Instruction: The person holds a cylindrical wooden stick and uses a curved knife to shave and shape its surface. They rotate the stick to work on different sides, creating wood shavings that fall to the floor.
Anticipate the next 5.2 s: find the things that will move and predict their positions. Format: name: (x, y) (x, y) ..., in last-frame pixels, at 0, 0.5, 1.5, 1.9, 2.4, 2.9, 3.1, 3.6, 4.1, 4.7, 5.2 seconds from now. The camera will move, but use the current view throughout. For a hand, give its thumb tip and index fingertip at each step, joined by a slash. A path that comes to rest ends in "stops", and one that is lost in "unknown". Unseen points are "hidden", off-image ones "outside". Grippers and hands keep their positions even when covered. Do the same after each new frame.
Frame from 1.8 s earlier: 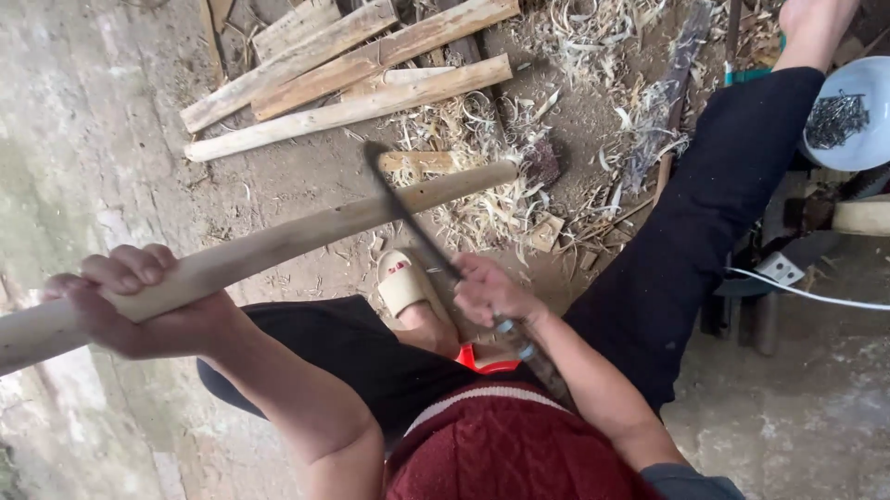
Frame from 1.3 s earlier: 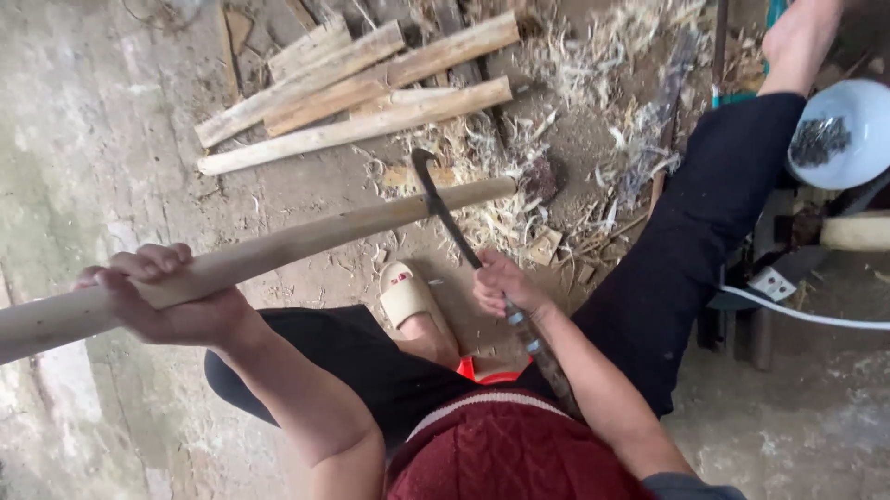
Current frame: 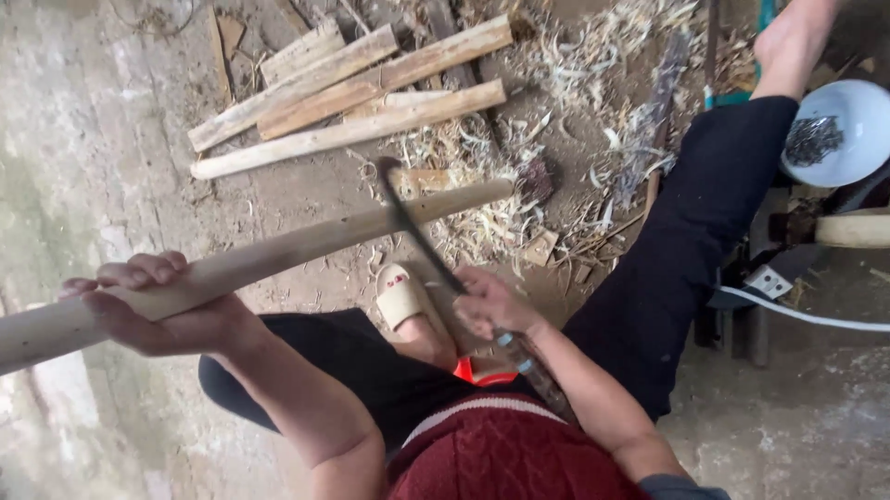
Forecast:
long round pale wooden stick: (257, 260) (265, 252) (258, 256) (262, 255) (250, 259) (220, 275) (218, 279) (228, 279) (247, 243) (278, 205) (260, 212)
curved knife with long wooden handle: (495, 328) (484, 335) (535, 294) (503, 324) (512, 312) (531, 305) (502, 340) (524, 296) (534, 298) (518, 306) (538, 290)
left hand: (91, 306)/(72, 278) (77, 313)/(65, 275) (91, 304)/(85, 269) (99, 305)/(106, 273) (94, 309)/(103, 279) (94, 306)/(90, 281) (100, 299)/(89, 282) (95, 294)/(94, 278) (141, 229)/(130, 238) (105, 193)/(84, 201) (93, 191)/(75, 206)
right hand: (458, 303)/(447, 288) (451, 321)/(449, 309) (508, 255)/(516, 259) (473, 299)/(452, 278) (484, 285)/(483, 277) (503, 266)/(495, 252) (466, 309)/(458, 294) (486, 267)/(491, 265) (493, 255)/(501, 258) (472, 250)/(469, 257) (506, 226)/(506, 244)

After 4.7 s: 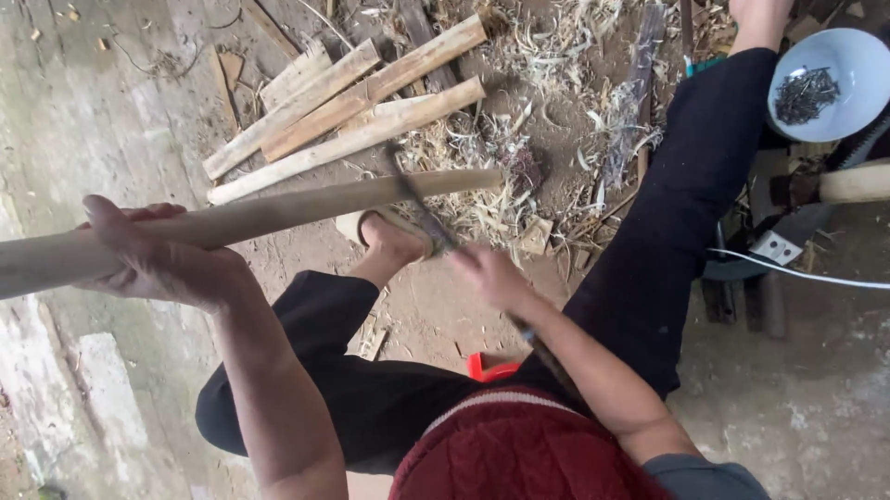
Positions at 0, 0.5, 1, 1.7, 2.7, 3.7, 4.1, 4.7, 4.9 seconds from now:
long round pale wooden stick: (256, 217) (238, 222) (224, 210) (310, 88) (439, 142) (408, 187) (428, 184) (467, 164) (470, 161)
curved knife with long wooden handle: (506, 308) (525, 291) (534, 285) (528, 307) (532, 293) (538, 283) stops
left hand: (94, 207)/(80, 221) (82, 206)/(70, 223) (156, 179)/(160, 183) (409, 149)/(396, 150) (458, 216)/(492, 219) (437, 296)/(452, 263) (470, 311)/(453, 266) (509, 296)/(506, 287) (511, 296)/(501, 283)
right hand: (457, 256)/(455, 264) (488, 231)/(490, 249) (507, 225)/(506, 249) (490, 258)/(507, 241) (473, 305)/(490, 295) (523, 260)/(528, 253) (523, 254)/(529, 260) stops

